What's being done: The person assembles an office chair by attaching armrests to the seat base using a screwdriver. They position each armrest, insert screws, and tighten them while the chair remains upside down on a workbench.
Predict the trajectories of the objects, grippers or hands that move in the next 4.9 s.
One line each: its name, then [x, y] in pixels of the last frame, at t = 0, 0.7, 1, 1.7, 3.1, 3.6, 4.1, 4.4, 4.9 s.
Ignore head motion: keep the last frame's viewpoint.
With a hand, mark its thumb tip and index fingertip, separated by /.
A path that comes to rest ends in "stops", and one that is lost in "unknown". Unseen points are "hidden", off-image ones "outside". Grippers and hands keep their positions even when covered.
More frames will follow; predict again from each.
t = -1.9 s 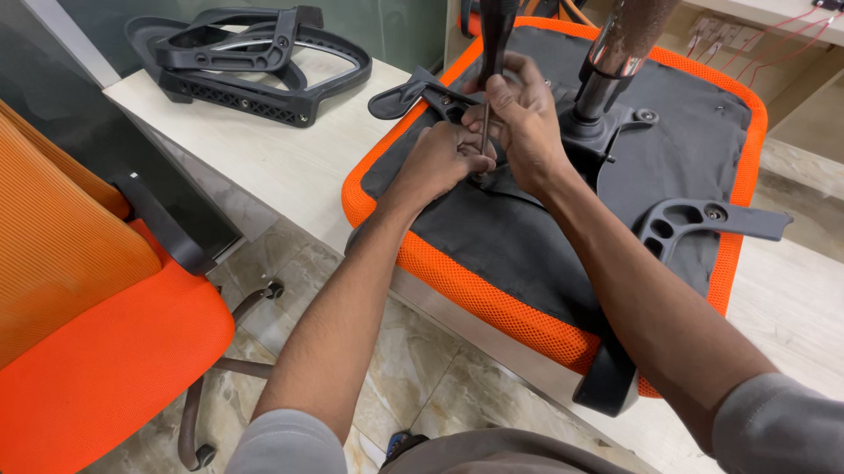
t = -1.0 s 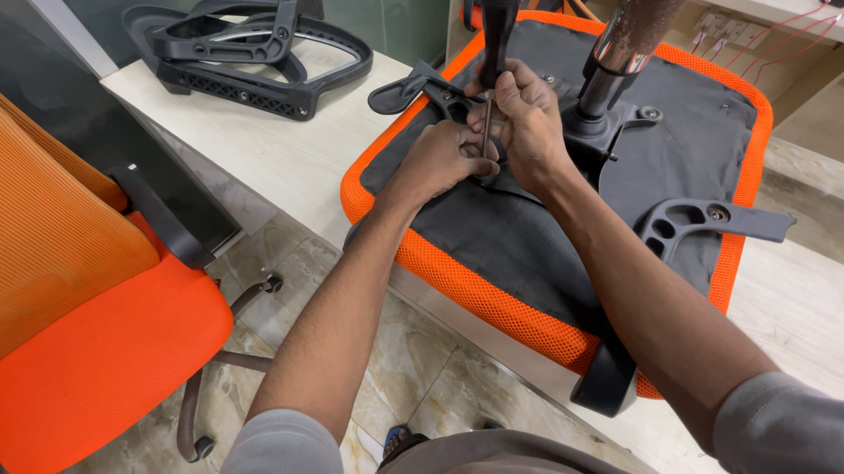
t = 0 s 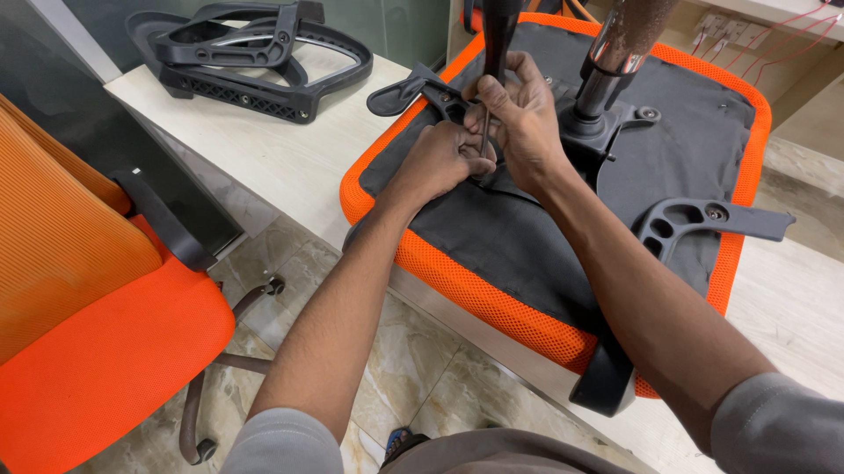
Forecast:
right hand: [489, 76]/[486, 67] [494, 70]/[480, 68] [498, 65]/[477, 70] [490, 68]/[478, 64] [493, 68]/[480, 63] [489, 70]/[486, 59] [489, 67]/[476, 61] [497, 66]/[471, 74] [504, 58]/[480, 73]

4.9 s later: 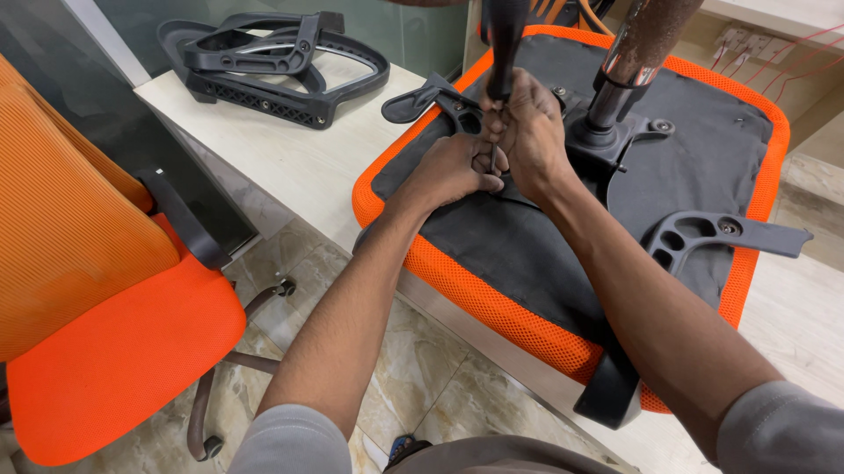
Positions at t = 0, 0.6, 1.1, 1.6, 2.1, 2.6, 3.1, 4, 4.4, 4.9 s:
black-handled screwdriver: [501, 72] [510, 72] [500, 74] [508, 69] [517, 67] [515, 67] [507, 68] [498, 60] [497, 52] [516, 87]
dark screw with washer: hidden hidden hidden hidden hidden [498, 163] [498, 161] [526, 125] [537, 111] hidden
left hand: [501, 190]/[498, 176] [501, 188]/[499, 175] [503, 190]/[500, 175] [502, 187]/[499, 173] [503, 185]/[499, 176] [505, 157]/[505, 154] [500, 157]/[501, 154] [468, 103]/[467, 125] [470, 101]/[470, 122] [500, 143]/[509, 160]
right hand: [515, 71]/[492, 85] [518, 71]/[494, 80] [509, 77]/[488, 79] [515, 77]/[491, 84] [510, 78]/[506, 75] [523, 71]/[503, 64] [521, 69]/[486, 73] [503, 162]/[494, 153] [543, 111]/[536, 100] [550, 109]/[537, 101]

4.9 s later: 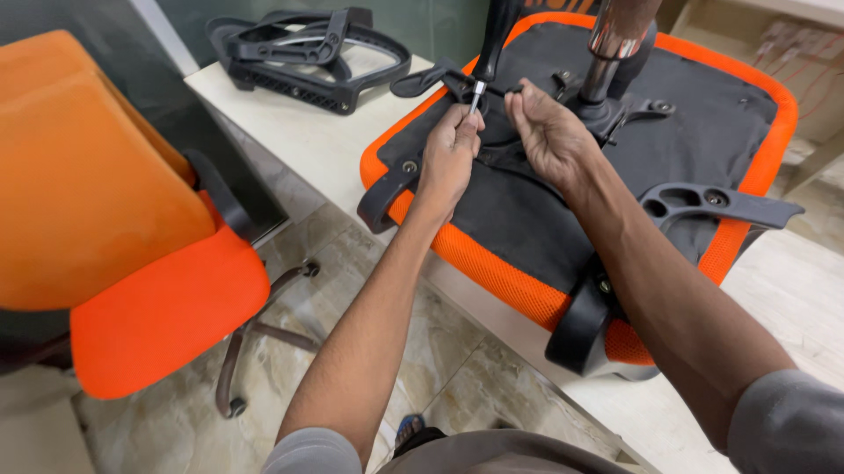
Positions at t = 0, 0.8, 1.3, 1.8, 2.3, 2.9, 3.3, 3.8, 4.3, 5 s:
black-handled screwdriver: [488, 63] [642, 213] outside outside outside outside outside outside outside outside
left hand: [474, 114]/[483, 131] [609, 267]/[610, 282] [809, 436]/[787, 425] outside outside outside outside outside outside outside
right hand: [528, 89]/[520, 83] [668, 216]/[650, 212] [745, 336]/[741, 349] outside outside outside outside outside outside outside

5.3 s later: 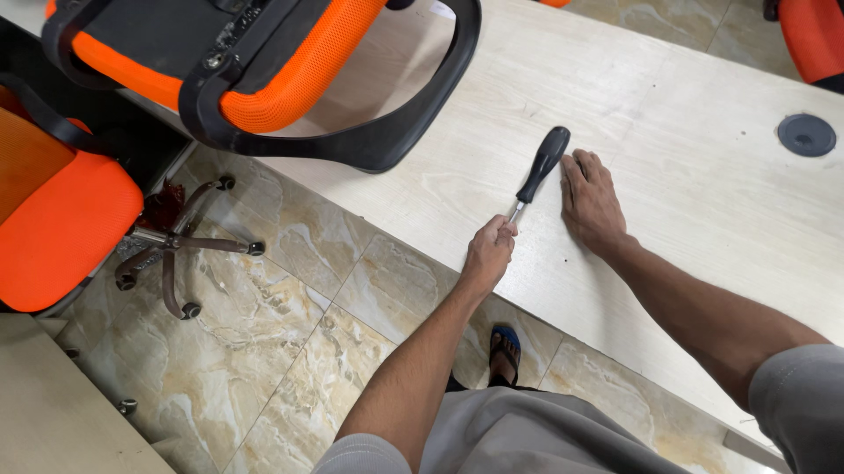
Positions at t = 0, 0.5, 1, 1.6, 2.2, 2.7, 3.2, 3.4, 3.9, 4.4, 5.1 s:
black-handled screwdriver: [531, 186] [442, 147] [228, 35] outside outside outside outside outside outside outside outside
orange office chair seat with armrests and base: [218, 24] [218, 24] [218, 24] [218, 24] outside outside outside outside outside outside outside
left hand: [508, 225]/[517, 239] [433, 203]/[446, 216] [217, 126]/[244, 125] outside outside/[74, 3] outside outside outside outside/[22, 20] outside/[39, 94] outside/[3, 51]
right hand: [563, 178]/[564, 157] [476, 119]/[464, 122] [208, 11]/[219, 34] outside outside outside outside outside outside outside outside

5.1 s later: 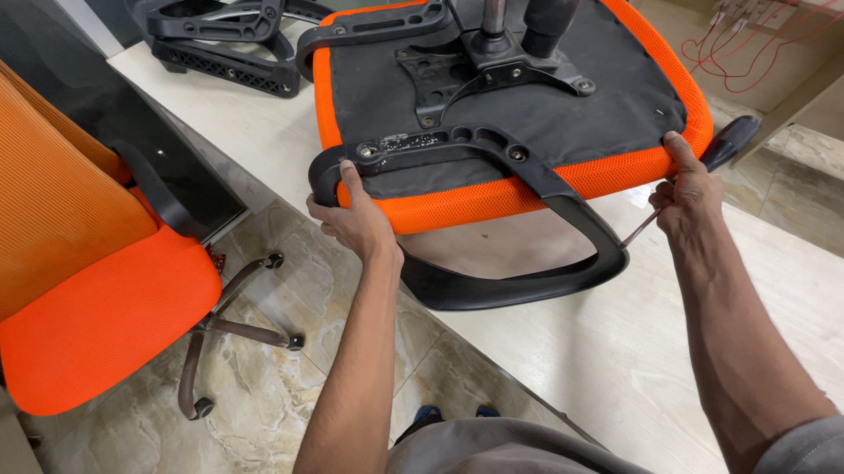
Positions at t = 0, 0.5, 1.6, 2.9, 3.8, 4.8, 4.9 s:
black-handled screwdriver: [699, 167] [746, 168] outside outside outside outside outside
left hand: [344, 164]/[310, 197] [437, 108]/[421, 86] [574, 62]/[596, 45] [605, 53]/[598, 72] [605, 50]/[603, 51] [600, 50]/[592, 60] [598, 56]/[592, 63]
right hand: [668, 136]/[674, 153] [729, 142]/[735, 151] outside outside outside outside outside

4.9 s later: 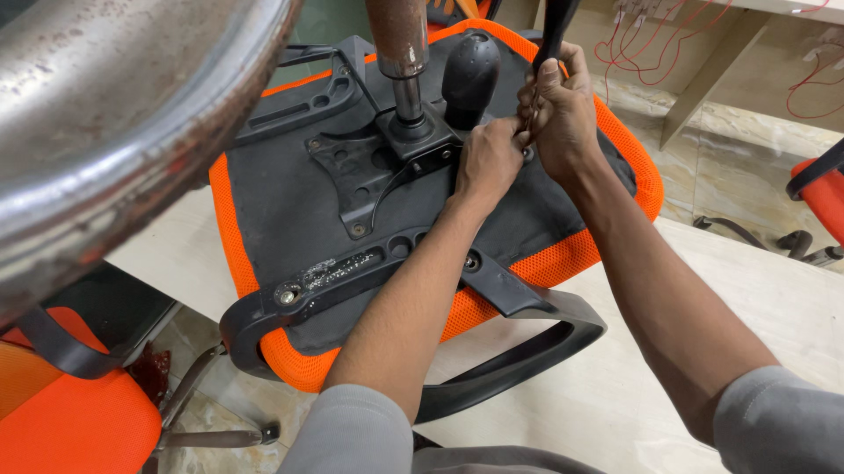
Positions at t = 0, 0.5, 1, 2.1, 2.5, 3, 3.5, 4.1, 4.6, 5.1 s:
left hand: [527, 133]/[522, 139] [529, 140]/[522, 137] [531, 142]/[522, 136] [534, 143]/[525, 136] [536, 147]/[523, 133] [543, 157]/[526, 137] stops
right hand: [549, 58]/[545, 57] [547, 49]/[530, 49] [556, 46]/[529, 57] [555, 45]/[533, 58] [554, 47]/[532, 57] [554, 60]/[548, 51] [548, 59]/[547, 52] [554, 52]/[529, 58] [553, 60]/[551, 50] [545, 55]/[543, 44]

